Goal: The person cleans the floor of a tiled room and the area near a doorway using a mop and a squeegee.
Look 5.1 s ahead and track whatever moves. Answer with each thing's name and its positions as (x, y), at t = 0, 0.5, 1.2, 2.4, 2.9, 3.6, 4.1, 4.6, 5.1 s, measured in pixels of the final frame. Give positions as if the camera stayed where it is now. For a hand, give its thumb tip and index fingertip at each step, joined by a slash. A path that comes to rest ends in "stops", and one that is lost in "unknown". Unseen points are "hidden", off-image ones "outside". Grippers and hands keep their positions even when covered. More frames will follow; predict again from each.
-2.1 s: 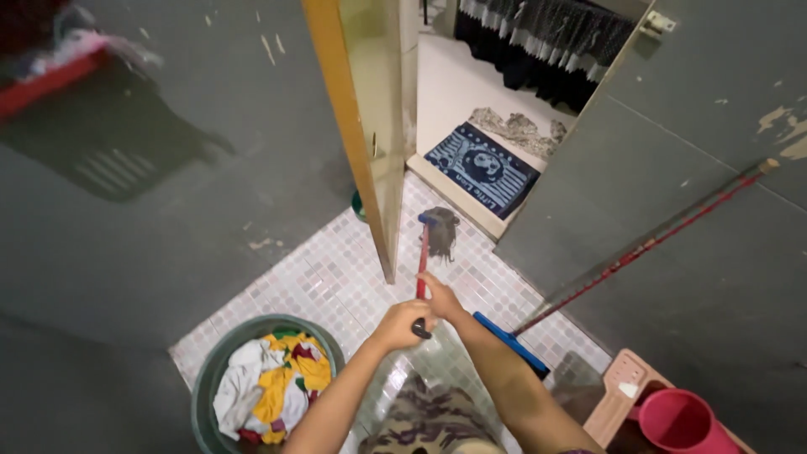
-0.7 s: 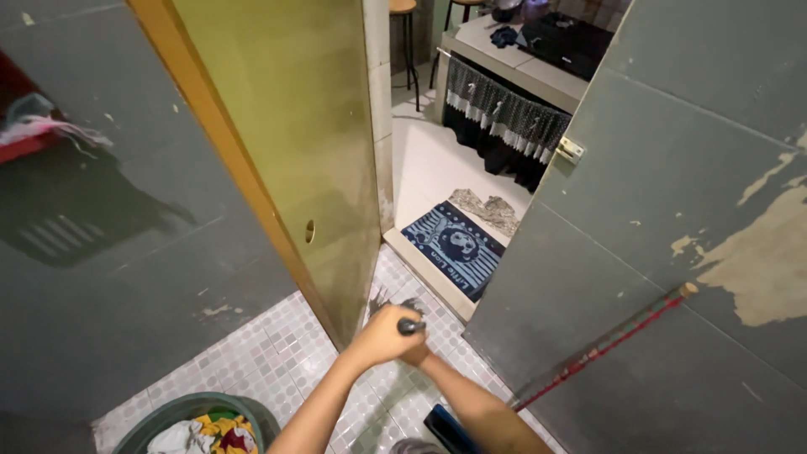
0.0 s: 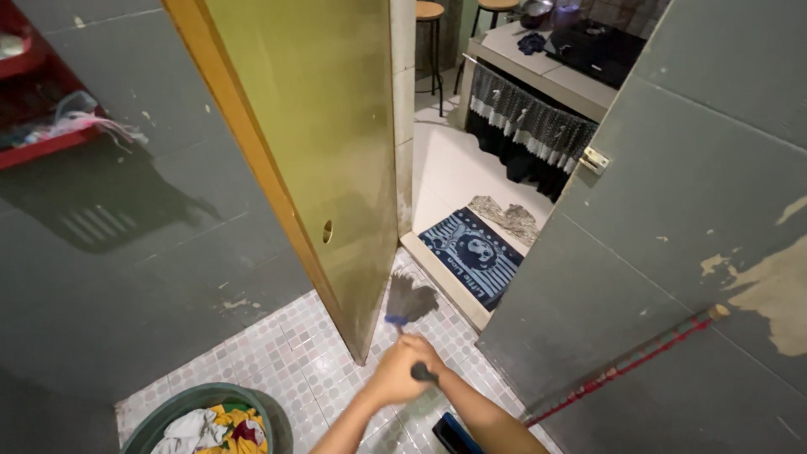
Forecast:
red-handled string mop: (400, 328) (411, 343) (407, 330) (433, 350) (415, 321) (413, 337) (406, 321) (417, 363) (424, 326)
left hand: (433, 376)/(425, 376) (426, 354)/(419, 351) (424, 343)/(415, 341) (445, 365)/(432, 365) (424, 393)/(415, 390) (433, 386)/(429, 380) (422, 368)/(416, 362) (431, 382)/(428, 376) (426, 378)/(418, 374)
right hand: (396, 347)/(392, 337) (392, 347)/(387, 335) (387, 345)/(386, 330) (406, 354)/(400, 336) (403, 355)/(402, 339) (392, 348)/(387, 337) (396, 347)/(393, 332) (394, 355)/(394, 348) (406, 350)/(407, 344)

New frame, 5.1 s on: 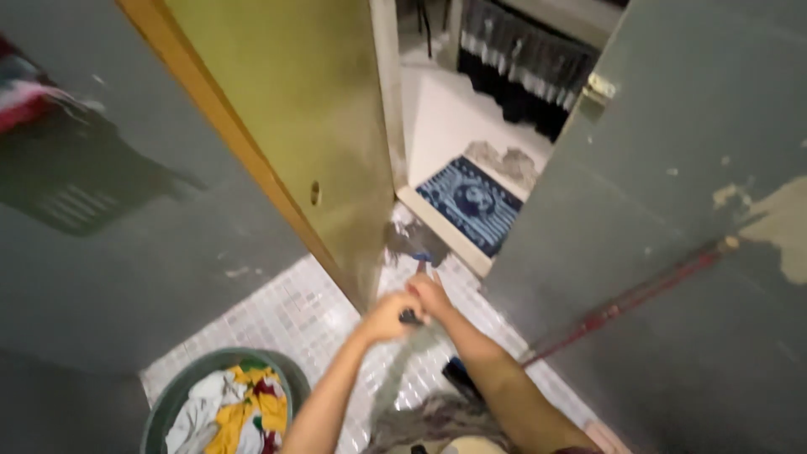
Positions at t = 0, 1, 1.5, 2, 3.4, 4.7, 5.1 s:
red-handled string mop: (420, 270) (413, 274) (385, 290) (428, 281) (392, 293) (397, 293) (390, 286)
left hand: (425, 323)/(416, 319) (433, 352)/(433, 350) (403, 291)/(389, 302) (437, 351)/(430, 348) (402, 336)/(389, 335) (415, 310)/(394, 308) (405, 355)/(391, 356)
right hand: (404, 294)/(404, 287) (406, 308)/(407, 288) (376, 315)/(380, 306) (418, 289)/(416, 295) (380, 310)/(378, 308) (379, 313)/(378, 301) (383, 318)/(385, 304)

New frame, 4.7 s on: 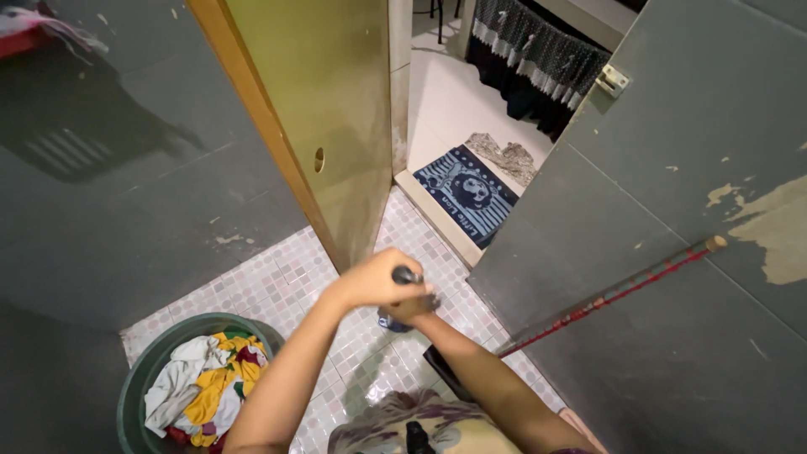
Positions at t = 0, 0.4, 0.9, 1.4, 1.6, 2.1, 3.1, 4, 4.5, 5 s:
left hand: (427, 293)/(406, 290) (406, 341)/(391, 341) (410, 310)/(388, 311) (414, 291)/(407, 291) (410, 308)/(399, 310) (423, 326)/(412, 324) (397, 331)/(383, 326) (415, 344)/(406, 344) (412, 310)/(404, 305) (410, 346)/(397, 344)
right hand: (378, 301)/(378, 288) (381, 307)/(384, 294) (379, 311)/(377, 299) (374, 296)/(370, 286) (382, 284)/(380, 286) (390, 289)/(383, 289) (376, 303)/(380, 297) (389, 302)/(392, 292) (373, 305)/(367, 297) (385, 299)/(390, 295)

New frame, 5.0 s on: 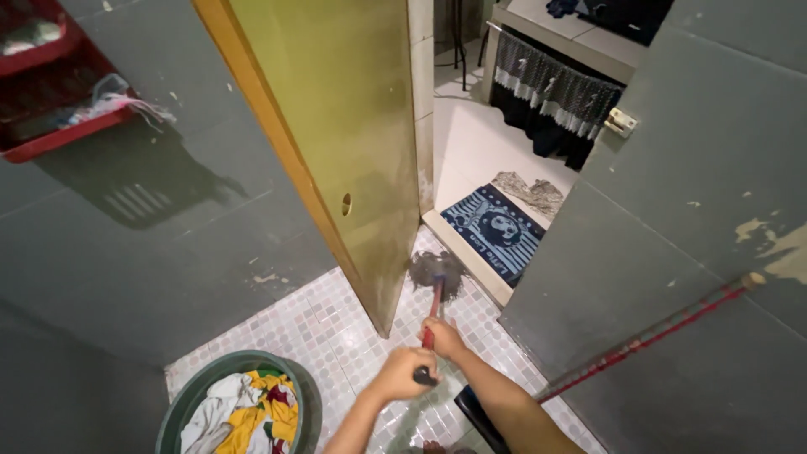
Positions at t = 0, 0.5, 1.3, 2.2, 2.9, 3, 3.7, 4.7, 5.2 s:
red-handled string mop: (435, 309) (429, 325) (416, 332) (437, 316) (441, 302) (445, 301) (438, 338) (433, 339) (455, 306)
left hand: (439, 379)/(426, 378) (437, 338)/(431, 335) (434, 355)/(409, 350) (445, 366)/(426, 360) (445, 370)/(440, 368) (448, 377)/(445, 373) (451, 337)/(444, 333) (445, 338)/(446, 335) (458, 373)/(445, 369)
right hand: (418, 334)/(422, 331) (401, 332)/(403, 319) (408, 343)/(402, 335) (418, 341)/(426, 338) (422, 338)/(433, 330) (426, 335)/(436, 330) (424, 336)/(424, 330) (419, 347)/(416, 339) (433, 333)/(444, 333)

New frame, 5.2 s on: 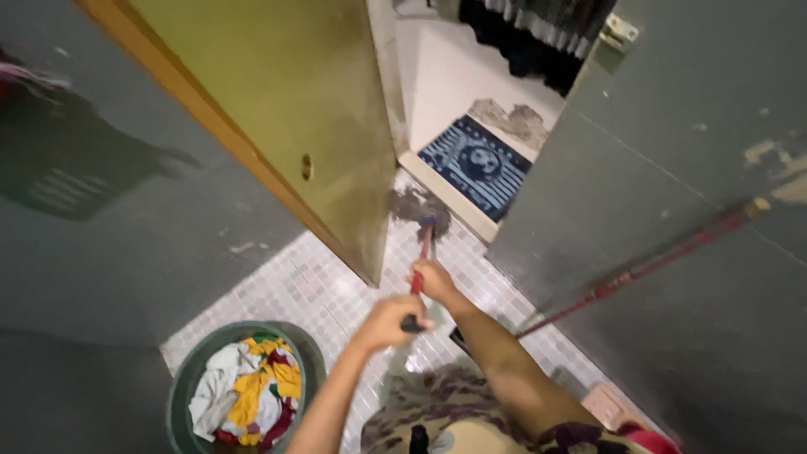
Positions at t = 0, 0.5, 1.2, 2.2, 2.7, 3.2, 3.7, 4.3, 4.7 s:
red-handled string mop: (424, 252) (414, 279) (405, 250) (419, 259) (404, 263) (396, 257) (400, 285) (397, 274) (383, 292)
left hand: (431, 326)/(418, 323) (399, 279)/(380, 283) (427, 302)/(421, 305) (417, 304)/(404, 307) (422, 320)/(413, 323) (398, 314)/(385, 320) (411, 327)/(407, 327) (395, 323)/(382, 330) (399, 335)/(392, 334)
right hand: (403, 278)/(415, 277) (398, 279)/(405, 281) (393, 274)/(400, 270) (397, 279)/(402, 277) (389, 284)/(396, 284) (385, 281)/(389, 279) (389, 299)/(391, 295) (384, 304)/(380, 293) (387, 313)/(385, 309)

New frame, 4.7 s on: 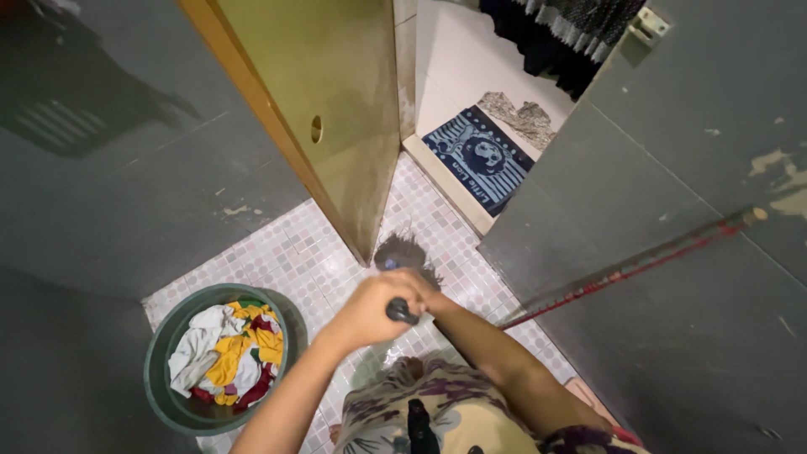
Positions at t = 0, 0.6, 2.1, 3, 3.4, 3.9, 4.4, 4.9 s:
red-handled string mop: (393, 272) (395, 238) (409, 255) (403, 253) (394, 266) (412, 234) (403, 273) (408, 234)
left hand: (415, 315)/(409, 313) (400, 307)/(387, 313) (392, 251)/(375, 258) (410, 273)/(405, 272) (408, 274)/(400, 270) (415, 295)/(399, 298) (415, 292)/(414, 291) (413, 300)/(400, 303)
right hand: (390, 295)/(387, 291) (395, 279)/(390, 253) (402, 255)/(407, 259) (387, 265)/(383, 257) (380, 268)/(375, 259) (393, 258)/(397, 255) (386, 273)/(385, 264) (392, 260)/(394, 254)

